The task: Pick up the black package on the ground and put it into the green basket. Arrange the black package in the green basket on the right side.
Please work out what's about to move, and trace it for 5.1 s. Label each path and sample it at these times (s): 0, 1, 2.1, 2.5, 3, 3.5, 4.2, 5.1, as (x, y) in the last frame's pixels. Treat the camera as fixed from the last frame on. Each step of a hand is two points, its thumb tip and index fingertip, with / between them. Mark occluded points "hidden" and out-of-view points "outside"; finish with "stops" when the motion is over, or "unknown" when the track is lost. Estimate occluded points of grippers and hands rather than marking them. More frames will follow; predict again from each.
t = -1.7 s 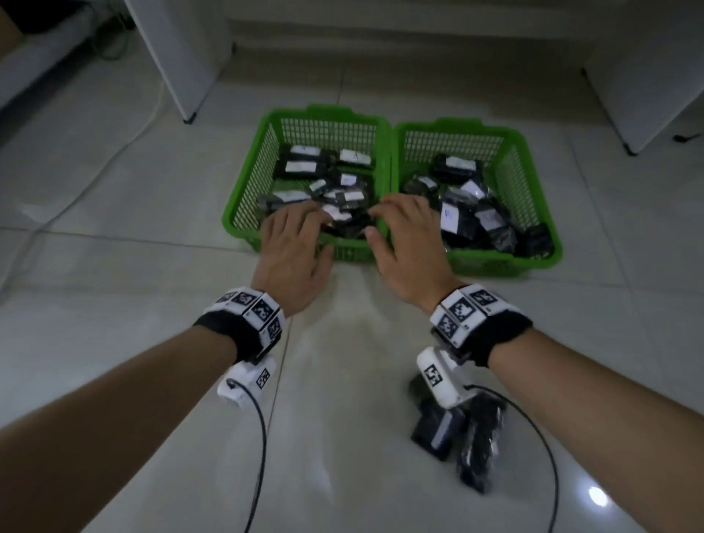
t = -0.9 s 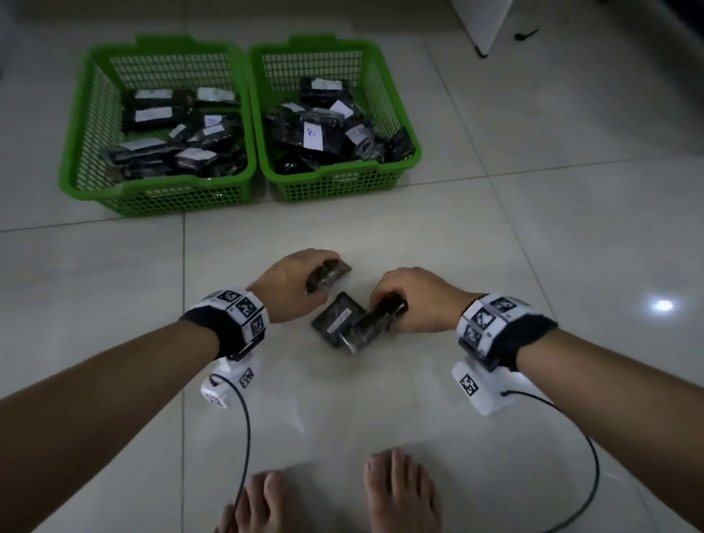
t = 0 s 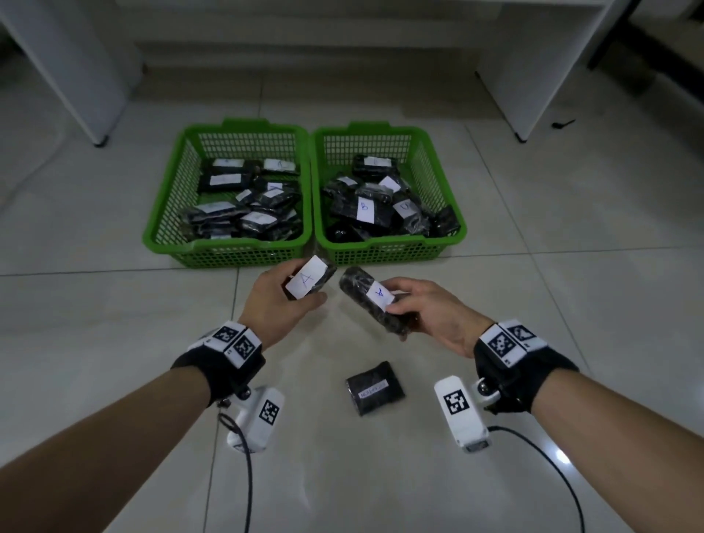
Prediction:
small black package labeled A: (308, 277) (221, 200) (226, 197) stops
long black package labeled A: (375, 298) (258, 197) (263, 198) (263, 198) (263, 198) hidden hidden hidden
square black package labeled A: (374, 388) (374, 388) (378, 369) (365, 292) (313, 216) (254, 192) (254, 184) (254, 184)
left hand: (322, 293)/(313, 264) (226, 218)/(211, 201) (366, 389)/(359, 375) (331, 285)/(337, 305) (253, 208)/(241, 191) (238, 224)/(232, 203) (247, 221)/(241, 212) (350, 197)/(345, 183)
right hand: (388, 306)/(373, 294) (258, 223)/(272, 218) (394, 369)/(388, 359) (362, 315)/(374, 280) (308, 236)/(319, 211) (250, 206)/(262, 199) (350, 210)/(352, 191) (368, 216)/(379, 197)

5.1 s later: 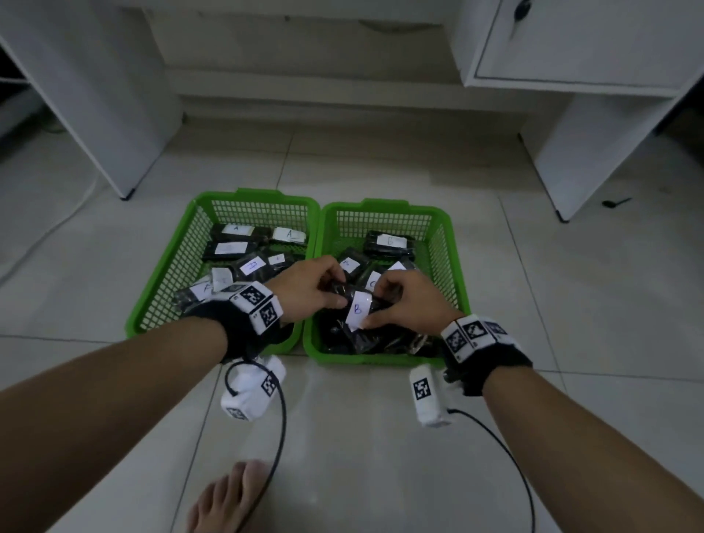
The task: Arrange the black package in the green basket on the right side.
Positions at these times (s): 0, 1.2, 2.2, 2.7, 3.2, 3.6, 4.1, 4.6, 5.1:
black package with small blue B: (359, 310) (337, 230) (335, 222) (335, 230) (333, 203) (347, 216) (347, 216) (354, 221) (354, 217)
left hand: (345, 302)/(342, 283) (338, 252)/(335, 243) (334, 244)/(334, 239) (342, 260)/(348, 225) (343, 231)/(337, 212) (359, 242)/(349, 228) (364, 241)/(349, 227) (361, 250)/(356, 229) (356, 251)/(346, 252)
right hand: (362, 328)/(379, 304) (354, 257)/(347, 200) (330, 255)/(347, 240) (361, 251)/(366, 237) (393, 265)/(387, 235) (403, 251)/(399, 229) (432, 271)/(454, 235) (436, 281)/(458, 230) (436, 280)/(458, 229)

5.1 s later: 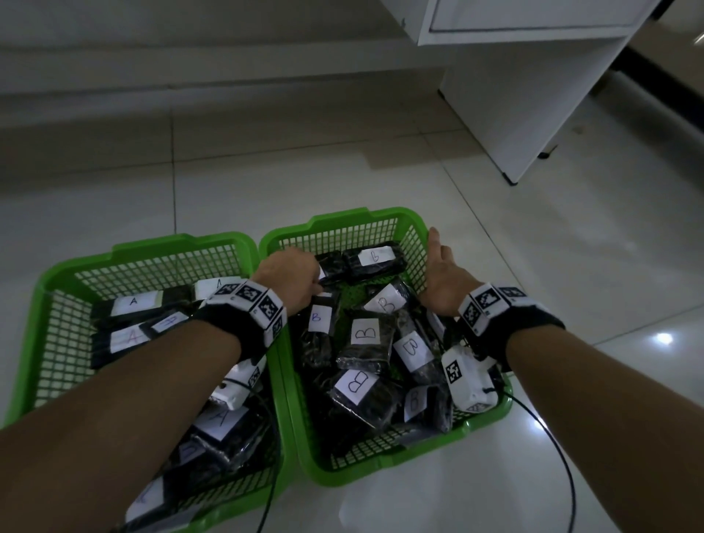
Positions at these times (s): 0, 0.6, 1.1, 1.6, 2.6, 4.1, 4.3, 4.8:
black package with small blue B: (328, 267) (313, 279) stops
shiny black package with large B: (365, 333) (365, 333) (365, 333) (358, 307) (334, 275) (297, 244) (296, 244) (292, 241)
black package labeled B: (387, 300) (387, 300) (387, 300) (387, 298) (387, 292) (347, 337) (353, 298) (325, 307)
left hand: (321, 288)/(307, 291) (322, 306)/(324, 296) (330, 308)/(334, 307) (348, 294)/(350, 293) (292, 265)/(320, 257) (272, 241)/(278, 229) (269, 242)/(275, 230) (265, 241)/(269, 228)
right hand: (426, 296)/(434, 229) (409, 296)/(432, 229) (364, 369)/(381, 316) (359, 327)/(359, 297) (388, 293)/(394, 285) (365, 367)/(350, 338) (361, 331)/(354, 296) (346, 311)/(345, 291)

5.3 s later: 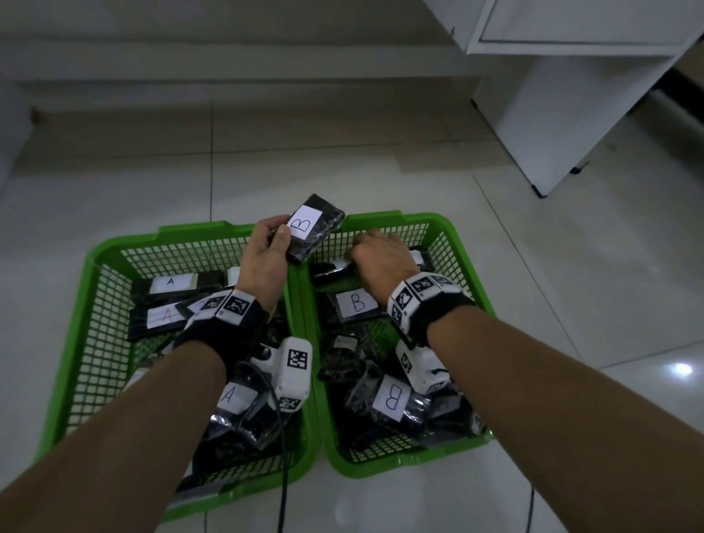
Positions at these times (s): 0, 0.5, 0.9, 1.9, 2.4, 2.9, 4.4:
black package with small blue B: (333, 268) (386, 262) (376, 263) (348, 270) hidden hidden (448, 267)
shiny black package with large B: (309, 224) (313, 228) (313, 227) (339, 234) (358, 268) (356, 256) (348, 271)
left hand: (283, 228)/(289, 220) (290, 228)/(295, 221) (292, 228)/(295, 220) (321, 232)/(326, 216) (349, 256)/(351, 248) (340, 243)/(346, 235) (343, 264)/(334, 252)
right hand: (361, 267)/(350, 262) (409, 261)/(402, 245) (373, 290)/(374, 238) (412, 262)/(398, 253) (410, 272)/(398, 253) (412, 265)/(401, 243) (472, 283)/(470, 269)

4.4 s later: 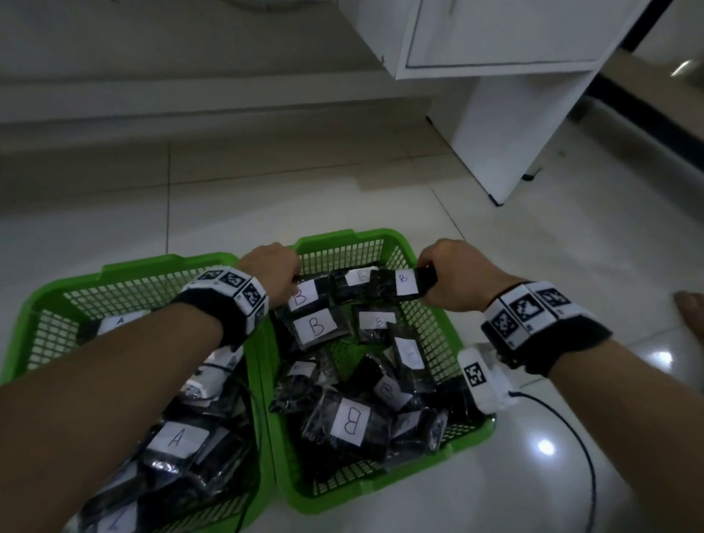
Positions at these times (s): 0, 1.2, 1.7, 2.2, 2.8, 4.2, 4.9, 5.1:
black package with small blue B: (401, 282) (310, 286) (319, 298) (375, 309) (366, 310) (374, 312) stops
long black package with faint B: (409, 354) (409, 354) (409, 354) (409, 354) (409, 354) (410, 342) (309, 300) (325, 311)
left hand: (300, 287)/(291, 275) (302, 320)/(294, 282) (320, 335)/(309, 287) (304, 354)/(300, 354) (306, 347)/(323, 342) (343, 320)/(353, 324) (289, 293)/(300, 280) (301, 303)/(311, 291)
right hand: (427, 296)/(425, 283) (374, 344)/(366, 317) (363, 319)/(353, 273) (398, 298)/(391, 287) (388, 311)/(382, 284) (414, 315)/(407, 309) (376, 318)/(374, 278) (344, 342)/(337, 297)

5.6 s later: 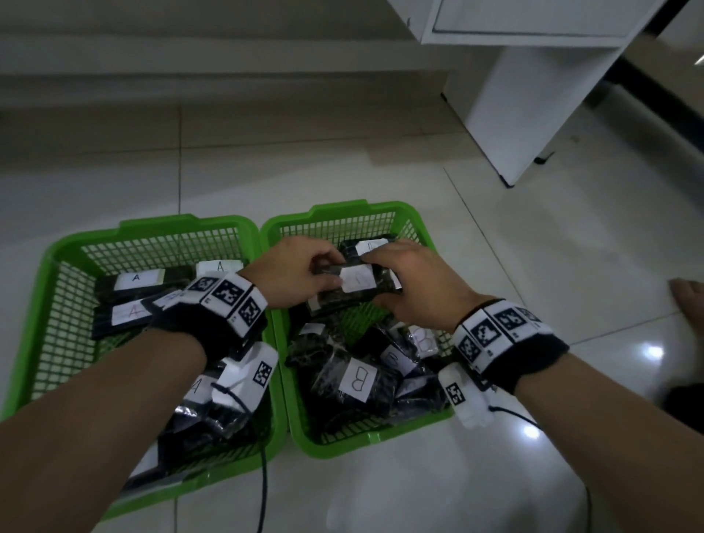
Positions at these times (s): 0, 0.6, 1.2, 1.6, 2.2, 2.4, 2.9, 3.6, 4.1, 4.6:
long black package with faint B: (357, 278) (319, 255) (332, 251) (315, 251) (315, 251) (315, 251) (315, 251) (315, 251) (315, 251) hidden
slim black package labeled B: (397, 359) (397, 359) (398, 358) (387, 299) (349, 269) (357, 274) (390, 314) (392, 312) (394, 315) (414, 315)
small shiny black package labeled B: (422, 341) (422, 341) (422, 341) (422, 341) (405, 342) (409, 349) (434, 315) (443, 304) (448, 298) (397, 270)
left hand: (343, 279)/(345, 263) (308, 276)/(297, 262) (334, 270)/(319, 266) (390, 298)/(380, 277) (348, 264)/(323, 242) (348, 267)/(344, 249) (375, 310)/(367, 303) (360, 334)/(359, 332) (380, 337)/(370, 342) (380, 269)/(353, 256)
right hand: (378, 303)/(364, 261) (392, 291)/(388, 275) (388, 343)/(398, 338) (403, 281)/(401, 269) (412, 351)/(393, 311) (417, 358)/(402, 319) (425, 333)/(432, 307) (426, 314)/(432, 294) (431, 303)/(426, 284) (385, 281)/(371, 254)

